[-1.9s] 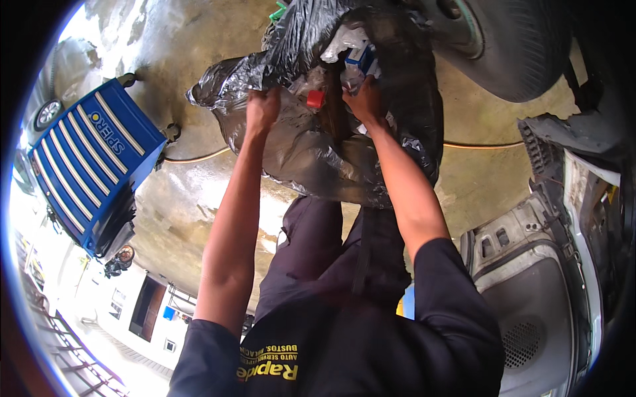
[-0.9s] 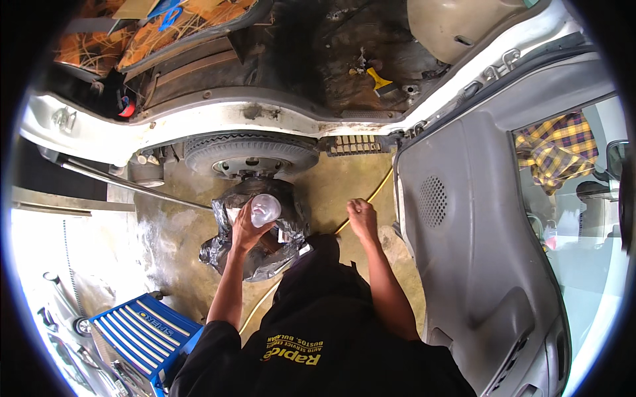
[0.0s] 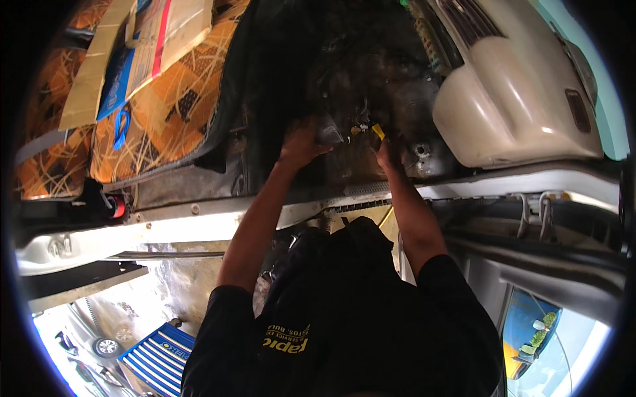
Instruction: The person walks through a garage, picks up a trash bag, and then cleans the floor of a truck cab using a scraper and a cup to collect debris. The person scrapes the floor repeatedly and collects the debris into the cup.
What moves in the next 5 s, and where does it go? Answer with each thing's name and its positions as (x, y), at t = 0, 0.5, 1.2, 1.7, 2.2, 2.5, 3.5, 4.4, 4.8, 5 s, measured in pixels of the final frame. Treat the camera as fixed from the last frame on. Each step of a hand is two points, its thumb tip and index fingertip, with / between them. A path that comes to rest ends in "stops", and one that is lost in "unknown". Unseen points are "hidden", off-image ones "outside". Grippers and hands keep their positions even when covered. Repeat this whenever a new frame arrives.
clear plastic cup: (327, 131) (348, 122) (354, 122) (352, 121) (351, 122) (348, 118) (320, 171) (275, 343) (281, 345) (272, 336)
yellow-handled brush: (380, 134) (412, 113) (393, 105) (393, 98) (396, 125) (381, 130) (398, 107) (253, 273) (286, 243) (291, 263)
metal spoon: (365, 111) (365, 111) (365, 111) (371, 115) (377, 119) (376, 113) (373, 93) (251, 297) hidden hidden
left hand: (328, 147)/(315, 116) (347, 134)/(340, 109) (348, 134)/(344, 111) (348, 132)/(343, 109) (346, 132)/(342, 106) (346, 131)/(335, 103) (336, 188)/(300, 159) (283, 332)/(267, 345) (291, 333)/(272, 346) (285, 327)/(262, 335)
right hand: (374, 146)/(390, 132) (404, 114)/(413, 115) (385, 111)/(390, 108) (377, 104)/(379, 104) (396, 133)/(398, 121) (387, 132)/(386, 120) (385, 114)/(388, 116) (265, 282)/(268, 279) (291, 254)/(291, 246) (294, 261)/(288, 257)

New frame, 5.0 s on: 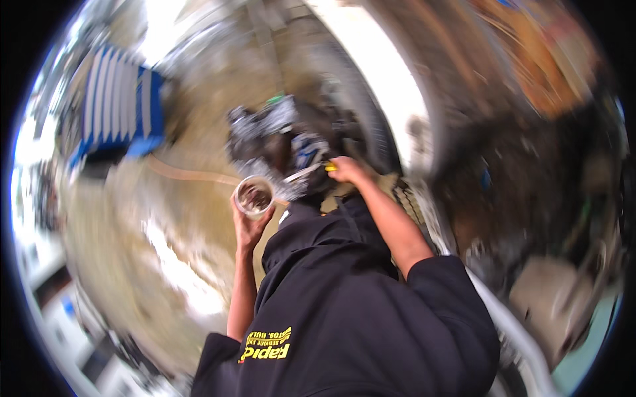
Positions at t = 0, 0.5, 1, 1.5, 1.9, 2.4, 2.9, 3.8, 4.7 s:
clear plastic cup: (254, 197) (474, 187) (477, 182) (477, 184) (478, 183) (476, 182) (493, 182) (431, 169) (274, 157)
yellow-handled brush: (326, 171) (478, 228) (501, 220) (511, 206) (506, 192) (507, 181) (522, 176) (503, 208) (501, 222)
left hand: (275, 206)/(248, 184) (437, 188)/(461, 155) (461, 188)/(472, 168) (458, 189)/(470, 169) (462, 194)/(467, 169) (460, 194)/(466, 168) (479, 196)/(479, 168) (422, 196)/(417, 142) (282, 170)/(264, 160)
right hand: (331, 174)/(330, 165) (475, 219)/(478, 218) (500, 211)/(502, 215) (510, 198)/(509, 197) (505, 185)/(499, 187) (506, 176)/(501, 180) (523, 170)/(522, 166) (509, 205)/(501, 207) (506, 217)/(503, 217)

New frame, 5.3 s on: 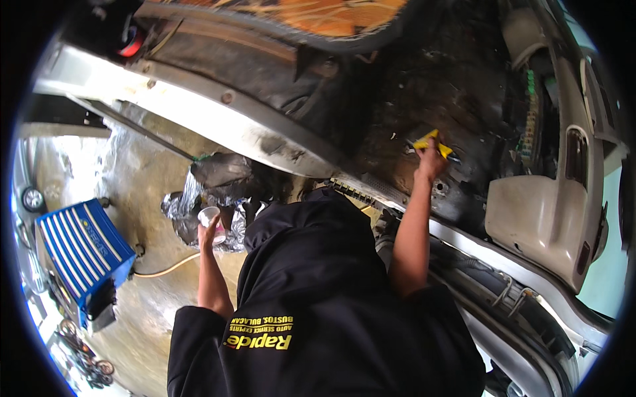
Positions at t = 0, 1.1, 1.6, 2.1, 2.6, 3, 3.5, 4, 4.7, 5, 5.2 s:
clear plastic cup: (210, 218) (388, 130) (416, 158) (416, 158) (416, 158) (412, 152) (396, 136) (400, 129) (423, 121) (430, 104) (405, 128)
yellow-handled brush: (431, 143) (403, 113) (422, 123) (450, 123) (454, 127) (447, 146) (443, 137) (439, 132) (449, 162) (436, 168) (434, 176)
left hand: (216, 215)/(208, 219) (385, 148)/(367, 125) (391, 115)/(381, 96) (388, 92)/(395, 86) (393, 73)/(395, 67) (401, 166)/(396, 133) (380, 158)/(376, 124) (384, 152)/(383, 120) (398, 139)/(409, 108) (408, 127)/(415, 94) (374, 138)/(395, 111)
right hand: (431, 137)/(439, 135) (396, 105)/(398, 103) (421, 111)/(423, 114) (447, 113)/(448, 120) (452, 121)/(453, 132) (447, 135)/(445, 149) (441, 126)/(439, 136) (438, 122)/(435, 133) (455, 151)/(445, 160) (442, 162)/(429, 172) (436, 165)/(426, 179)

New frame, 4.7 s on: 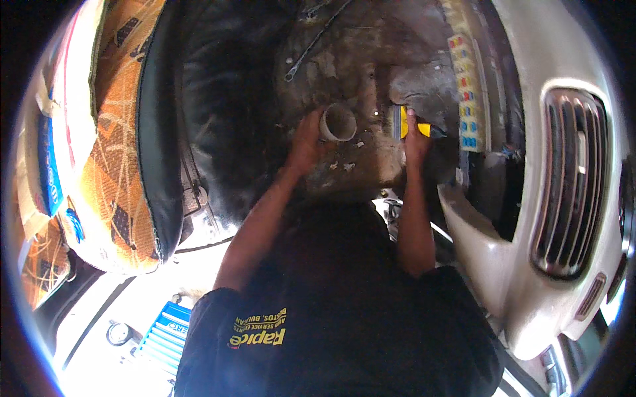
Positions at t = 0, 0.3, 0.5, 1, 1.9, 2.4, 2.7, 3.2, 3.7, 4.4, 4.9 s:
clear plastic cup: (338, 124) (324, 112) (325, 144) (326, 145) (322, 136) (273, 134) (265, 143) (264, 147) (270, 147) (262, 142) (283, 112)
yellow-handled brush: (410, 124) (400, 137) (405, 146) (379, 133) (391, 143) (360, 137) (339, 152) (349, 114) (365, 106) (341, 87) (364, 62)
left hand: (336, 144)/(323, 107) (331, 134)/(315, 92) (314, 160)/(314, 119) (316, 156)/(319, 121) (320, 150)/(302, 111) (297, 142)/(266, 112) (290, 152)/(258, 119) (290, 154)/(259, 123) (291, 156)/(265, 126) (290, 156)/(261, 126) (302, 138)/(276, 105)
right hand: (408, 109)/(406, 121) (401, 130)/(398, 142) (397, 136)/(399, 151) (371, 127)/(375, 138) (384, 133)/(391, 135) (352, 134)/(359, 142) (337, 146)/(344, 154) (339, 104)/(341, 118) (350, 103)/(359, 114) (327, 85)/(341, 97) (355, 54)/(368, 57)

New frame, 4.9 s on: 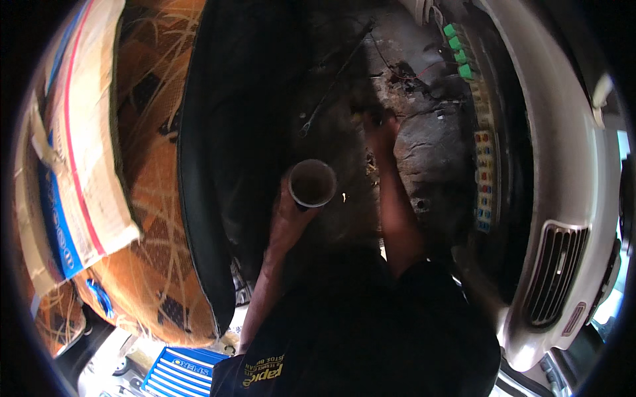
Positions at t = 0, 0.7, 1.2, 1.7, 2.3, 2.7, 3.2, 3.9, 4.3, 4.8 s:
clear plastic cup: (312, 185) (325, 155) (325, 154) (324, 154) (314, 151) (293, 144) (310, 147) (327, 156) stops
yellow-handled brush: (374, 116) (412, 83) (393, 68) (379, 79) (344, 131) (352, 143) (378, 131) (412, 115) (413, 106) (433, 60)
left hand: (324, 202)/(297, 169) (340, 175)/(313, 144) (335, 173)/(309, 144) (334, 174)/(309, 141) (327, 168)/(297, 143) (312, 156)/(277, 138) (324, 167)/(301, 138) (329, 177)/(315, 139) (330, 174)/(315, 135) (335, 174)/(316, 138)
right hand: (366, 108)/(377, 110) (408, 81)/(411, 88) (387, 67)/(397, 69) (373, 76)/(384, 84) (339, 120)/(342, 120) (347, 128)/(351, 128) (379, 126)/(380, 133) (411, 109)/(418, 114) (414, 99)/(421, 104) (430, 59)/(443, 67)

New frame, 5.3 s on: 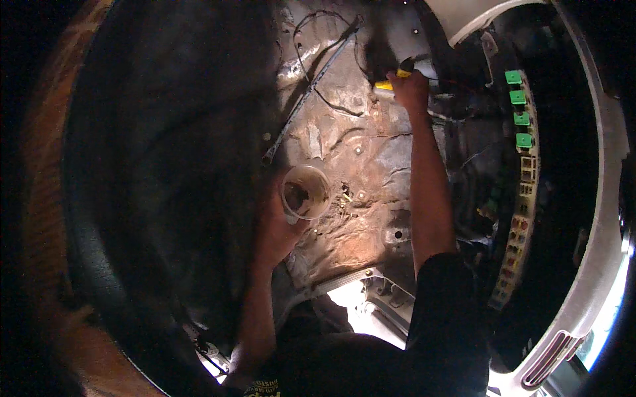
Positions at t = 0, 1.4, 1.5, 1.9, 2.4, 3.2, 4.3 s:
clear plastic cup: (305, 193) (283, 183) (282, 183) (288, 182) (290, 184) stops
yellow-handled brush: (393, 80) (301, 91) (317, 104) (426, 119) (414, 129) (409, 121) (375, 74)
thin metal rod with black cable: (309, 89) (315, 84) (325, 78) (416, 158) (410, 119) (405, 104) (401, 93)
left hand: (313, 216)/(288, 171) (297, 205)/(263, 167) (298, 204)/(264, 166) (300, 206)/(271, 166) (298, 208)/(270, 167) (299, 205)/(270, 165) (305, 208)/(274, 167)
right hand: (390, 69)/(406, 75) (291, 90)/(311, 85) (312, 91)/(324, 86) (416, 114)/(425, 113) (404, 124)/(418, 126) (407, 119)/(417, 116) (364, 80)/(376, 85)

